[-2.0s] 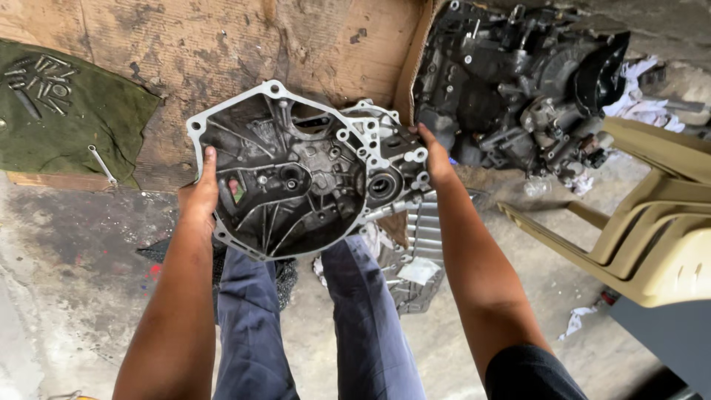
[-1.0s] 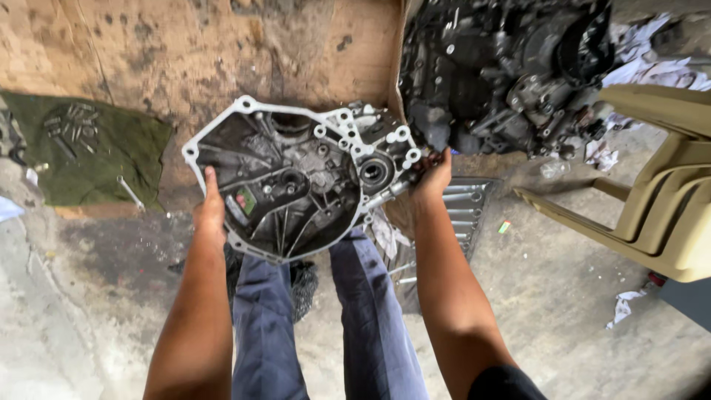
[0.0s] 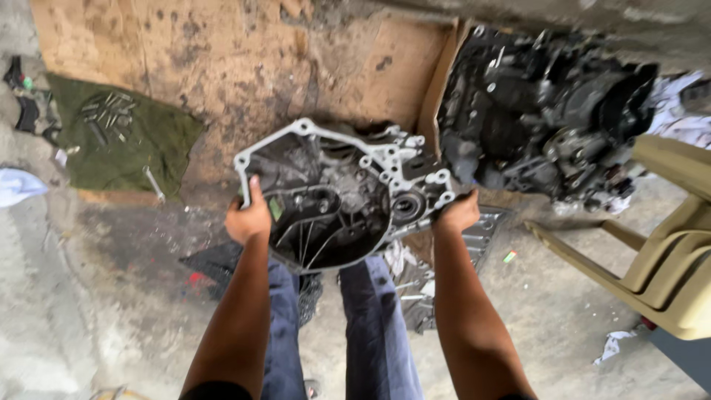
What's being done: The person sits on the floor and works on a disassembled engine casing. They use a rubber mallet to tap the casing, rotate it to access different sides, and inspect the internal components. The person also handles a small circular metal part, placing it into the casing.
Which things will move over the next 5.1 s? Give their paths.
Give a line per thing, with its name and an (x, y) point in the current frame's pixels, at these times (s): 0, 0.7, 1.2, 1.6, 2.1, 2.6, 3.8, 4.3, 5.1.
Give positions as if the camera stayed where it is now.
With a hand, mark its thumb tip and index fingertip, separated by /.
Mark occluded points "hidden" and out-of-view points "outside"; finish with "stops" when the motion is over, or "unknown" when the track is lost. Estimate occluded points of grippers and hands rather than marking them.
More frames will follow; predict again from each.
silver metal engine casing: (339, 198) (336, 193) (335, 195) (328, 193) (330, 192) (336, 192) (348, 202) (343, 191) (354, 202)
left hand: (256, 178)/(247, 199) (255, 170)/(247, 193) (253, 177)/(248, 194) (245, 167)/(239, 188) (250, 167)/(242, 189) (254, 167)/(247, 190) (272, 162)/(245, 158) (269, 160)/(245, 156) (349, 155)/(325, 131)
right hand: (481, 183)/(461, 189) (490, 177)/(470, 180) (485, 166)/(463, 179) (480, 164)/(469, 165) (488, 153)/(471, 164) (478, 174)/(460, 184) (497, 237)/(482, 213) (474, 209)/(496, 205) (434, 260)/(422, 251)

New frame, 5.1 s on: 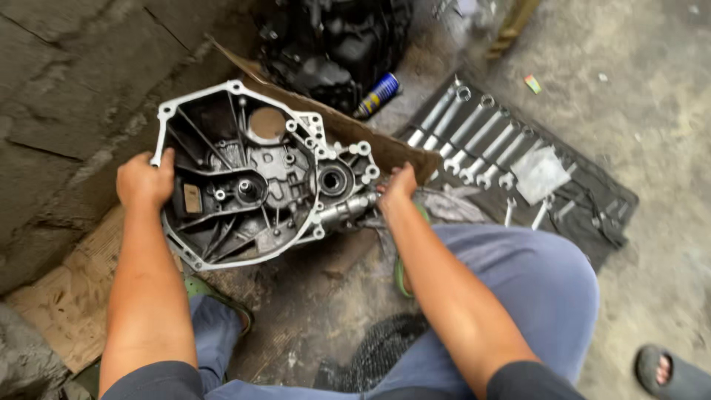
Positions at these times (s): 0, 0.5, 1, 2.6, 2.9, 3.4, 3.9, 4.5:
silver metal engine casing: (258, 178) (204, 206) (202, 208) (197, 221) (191, 215) (197, 214) (205, 219) (214, 225)
left hand: (178, 138)/(159, 151) (123, 221)/(117, 251) (120, 230)/(123, 250) (114, 247)/(124, 269) (110, 241)/(119, 263) (117, 242)/(121, 264) unknown
right hand: (411, 151)/(394, 160) (322, 84)/(314, 103) (320, 86)/(316, 107) (301, 87)/(298, 106) (293, 86)/(290, 103) unknown

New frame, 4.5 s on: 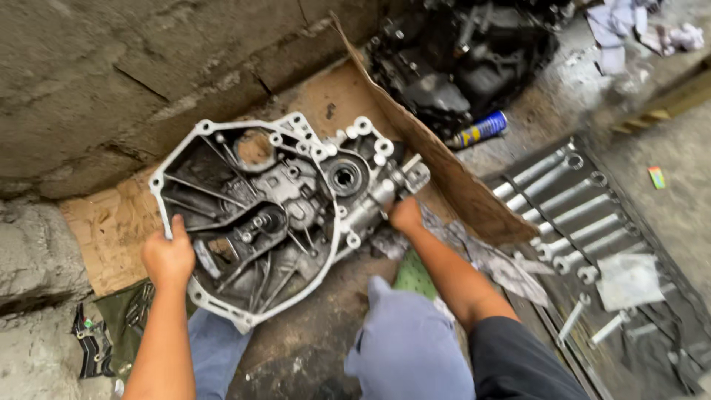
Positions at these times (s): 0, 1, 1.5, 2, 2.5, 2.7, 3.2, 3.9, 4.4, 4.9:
silver metal engine casing: (276, 213) (278, 192) (282, 185) (282, 183) (284, 191) (279, 188) (285, 191) (276, 189) (263, 208) (276, 197)
black rubber mallet: hidden (556, 304) outside (453, 228) (647, 243) (416, 221) (546, 201) (437, 125) (441, 128) (439, 143)
left hand: (178, 215)/(175, 235) (187, 204)/(185, 222) (180, 193)/(180, 210) (183, 196)/(186, 209) (185, 194)/(187, 212) (185, 197)/(187, 213) (184, 201)/(189, 217) (184, 200)/(184, 216) (180, 200)/(178, 220) (184, 193)/(182, 214)
right hand: (384, 206)/(391, 198) (549, 326)/(570, 322) outside (427, 267)/(437, 252) (616, 213)/(604, 178) (394, 263)/(402, 249) (562, 126)/(530, 154) (421, 153)/(433, 154) (423, 110)/(422, 122) (423, 128)/(423, 133)

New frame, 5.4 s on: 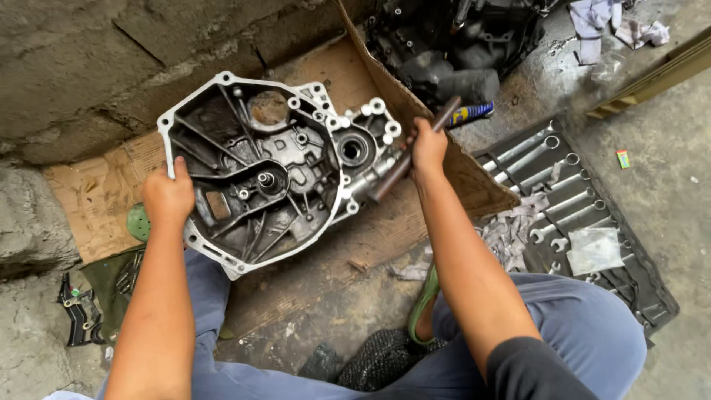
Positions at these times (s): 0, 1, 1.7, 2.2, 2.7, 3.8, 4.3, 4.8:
silver metal engine casing: (274, 169) (265, 165) (261, 169) (262, 165) stops
black rubber mallet: (435, 127) (425, 139) (422, 146) (427, 131) (419, 139) (374, 207) (400, 140) (341, 142)
left hand: (181, 155)/(176, 176) (183, 208)/(165, 219) (183, 209)/(165, 217) (179, 201)/(156, 205) (186, 201)/(168, 205) (185, 197)/(163, 198) (176, 188)/(157, 188) (177, 187)/(155, 187)
right hand: (417, 117)/(418, 124) (404, 127)/(404, 137) (403, 128)/(402, 136) (402, 133)/(403, 143) (379, 205)/(388, 206) (371, 236)/(377, 239) (390, 154)/(403, 155) (350, 120)/(366, 146)

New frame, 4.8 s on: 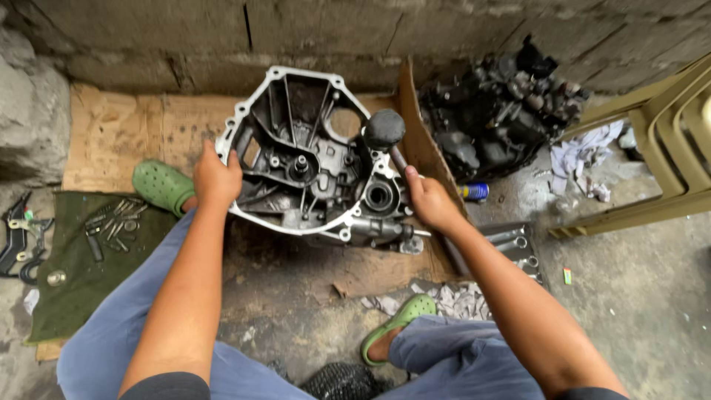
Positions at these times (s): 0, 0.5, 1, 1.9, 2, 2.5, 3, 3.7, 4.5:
black rubber mallet: (403, 169) (410, 140) (312, 66) (356, 99) (356, 131) (391, 156) (481, 80) (456, 160) (438, 186)
left hand: (235, 150)/(213, 142) (237, 149)/(217, 141) (234, 148)/(218, 139) (240, 152)/(223, 145) (241, 150)/(222, 140) (244, 152)/(228, 144) (238, 146)/(218, 136) (241, 140)/(224, 125) (259, 115)/(246, 100)
right hand: (422, 155)/(420, 180) (415, 132)/(416, 168) (330, 54)/(324, 86) (368, 74)/(367, 109) (372, 109)/(376, 140) (416, 139)/(410, 168) (484, 82)/(476, 94) (451, 169)/(455, 166) (451, 194)/(457, 179)

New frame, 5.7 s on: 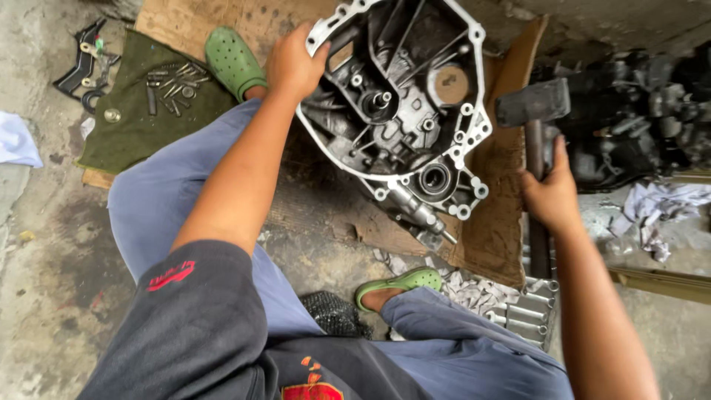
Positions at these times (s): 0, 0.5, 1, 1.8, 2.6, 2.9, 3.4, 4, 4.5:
silver metal engine casing: (394, 106) (392, 95) (391, 89) (379, 89) (387, 97) (379, 94) (389, 106) (380, 80) (356, 81)
black rubber mallet: (535, 150) (522, 208) (491, 213) (438, 222) stops
left hand: (329, 42)/(313, 19) (315, 40)/(303, 27) (312, 48)/(299, 37) (291, 60)/(278, 47) (303, 57)/(286, 34) (295, 53)/(275, 31) (311, 46)/(285, 17) (291, 46)/(275, 23) (260, 71)/(241, 54)
right hand: (522, 172)/(561, 139) (507, 197)/(543, 182) (500, 178)/(513, 176) (531, 165)/(505, 184) (533, 169)/(507, 180) (534, 154)/(506, 155) (534, 172)/(507, 175) (527, 157)/(501, 163) (518, 133)/(494, 139)

